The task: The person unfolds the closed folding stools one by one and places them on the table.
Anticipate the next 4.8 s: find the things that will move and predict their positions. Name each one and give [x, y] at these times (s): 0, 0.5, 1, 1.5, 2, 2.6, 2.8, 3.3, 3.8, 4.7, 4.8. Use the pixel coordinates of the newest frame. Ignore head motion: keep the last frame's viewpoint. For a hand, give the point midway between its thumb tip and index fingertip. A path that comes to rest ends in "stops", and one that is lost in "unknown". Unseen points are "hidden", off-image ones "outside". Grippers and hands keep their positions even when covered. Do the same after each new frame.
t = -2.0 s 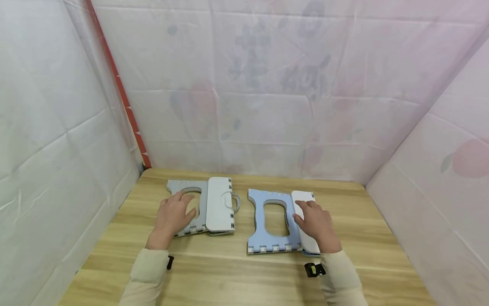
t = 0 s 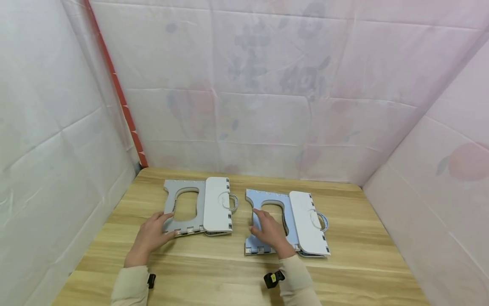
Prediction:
left hand: [178, 226] [172, 228] [168, 231] [167, 233] [165, 233] [166, 233] [166, 233] [166, 234] [166, 234] [172, 235] [173, 235]
right hand: [259, 221] [247, 220] [237, 219] [232, 218] [231, 224] [232, 222] [232, 223] [233, 227] [238, 225] stops

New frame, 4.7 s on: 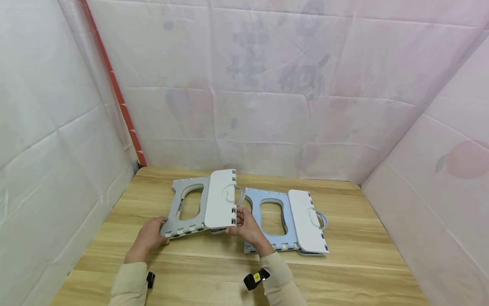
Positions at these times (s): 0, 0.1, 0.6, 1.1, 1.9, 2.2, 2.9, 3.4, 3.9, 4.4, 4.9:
left hand: [171, 234] [172, 234] [173, 234] [171, 234] [173, 233] [173, 234] [176, 235] [178, 235] [179, 235] [183, 236] [188, 239]
right hand: [237, 222] [237, 221] [237, 217] [235, 215] [232, 211] [230, 210] [226, 209] [224, 207] [222, 204] [219, 202] [217, 202]

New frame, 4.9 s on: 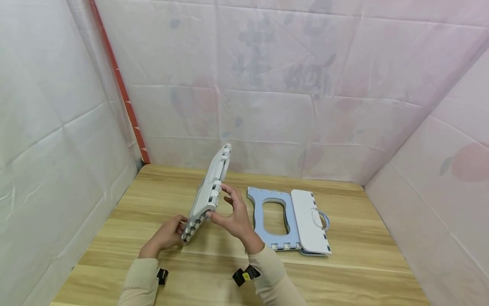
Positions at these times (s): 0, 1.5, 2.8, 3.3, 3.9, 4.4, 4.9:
gray folding stool: [208, 191] [197, 191] stops
left hand: [190, 237] [197, 242] [195, 240] [193, 228] stops
right hand: [220, 201] [200, 196] [193, 195] [193, 196] [193, 195] [199, 197] [204, 207]

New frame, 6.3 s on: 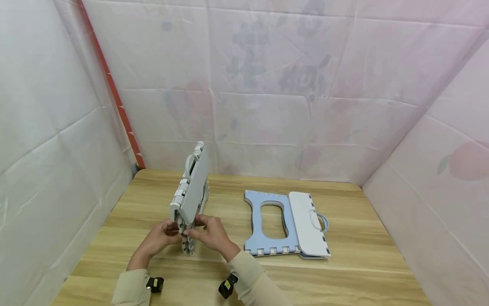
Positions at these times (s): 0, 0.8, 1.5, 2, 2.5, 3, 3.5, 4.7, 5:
left hand: [191, 234] [190, 231] [190, 230] [189, 230] [185, 229] [182, 230] [180, 229] stops
right hand: [191, 228] [200, 230] [207, 230] [210, 230] [214, 230] [216, 230] [218, 229] [221, 226] [220, 225]

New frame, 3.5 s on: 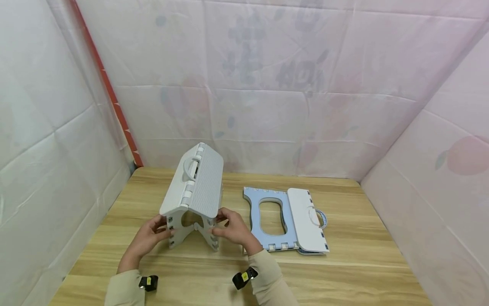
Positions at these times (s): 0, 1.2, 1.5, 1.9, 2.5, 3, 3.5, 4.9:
left hand: [179, 227] [176, 225] [177, 225] [176, 220] [164, 213] [170, 212] [179, 205] [184, 208]
right hand: [217, 227] [220, 224] [219, 224] [221, 216] [226, 206] [217, 201] [203, 200] [200, 203]

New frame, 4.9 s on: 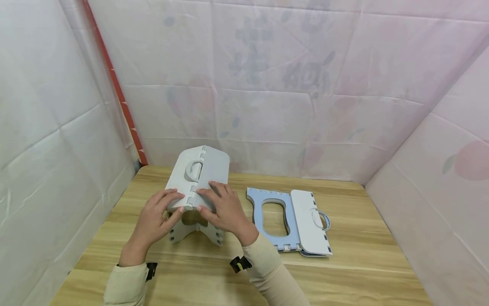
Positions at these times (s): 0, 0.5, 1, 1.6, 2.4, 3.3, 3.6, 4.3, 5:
left hand: [187, 206] [188, 207] [188, 205] [192, 206] [219, 211] [243, 217] [250, 218] [266, 231] [268, 236]
right hand: [203, 202] [203, 203] [203, 202] [212, 199] [239, 199] [260, 201] [265, 203] [275, 209] [289, 214]

